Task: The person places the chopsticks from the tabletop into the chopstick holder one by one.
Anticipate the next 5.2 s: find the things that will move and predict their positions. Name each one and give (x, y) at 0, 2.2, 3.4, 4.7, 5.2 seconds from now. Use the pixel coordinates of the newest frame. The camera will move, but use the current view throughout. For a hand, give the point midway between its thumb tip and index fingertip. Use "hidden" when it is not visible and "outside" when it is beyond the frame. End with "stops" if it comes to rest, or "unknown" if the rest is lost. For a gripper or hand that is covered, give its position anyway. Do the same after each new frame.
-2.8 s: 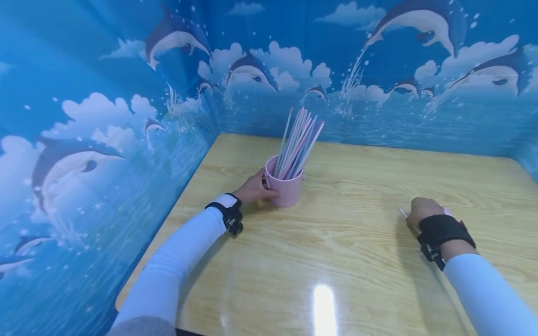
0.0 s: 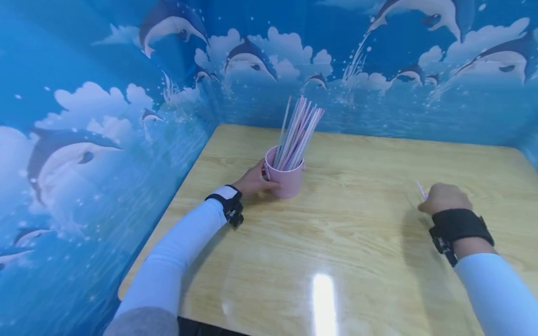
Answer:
purple plastic chopstick: hidden (453, 246) (318, 98) hidden hidden
right hand: (420, 201) (442, 219) (325, 83) unknown

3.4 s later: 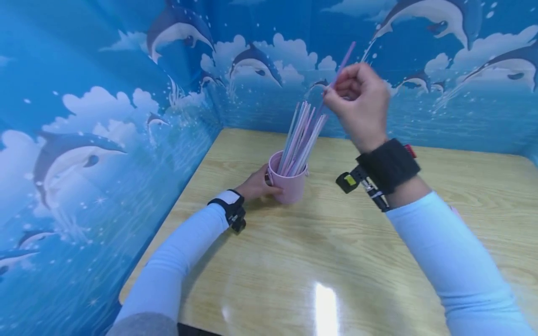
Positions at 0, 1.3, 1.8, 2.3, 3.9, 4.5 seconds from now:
pink plastic chopstick: hidden hidden hidden hidden (474, 260) (443, 189)

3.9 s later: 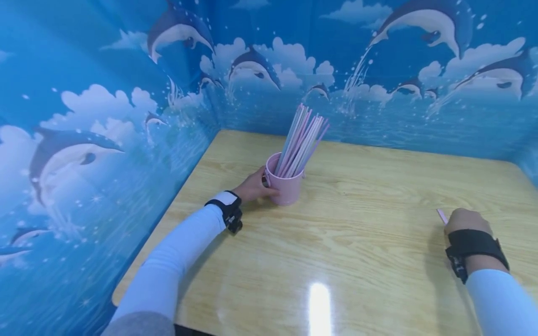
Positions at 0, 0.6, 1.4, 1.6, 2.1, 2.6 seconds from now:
pink plastic chopstick: (465, 261) (436, 191) (288, 149) hidden hidden hidden
pink plastic chopstick: hidden (464, 262) (464, 262) (464, 262) (447, 246) (432, 231)
right hand: (451, 231) (425, 169) (293, 141) (299, 152) unknown

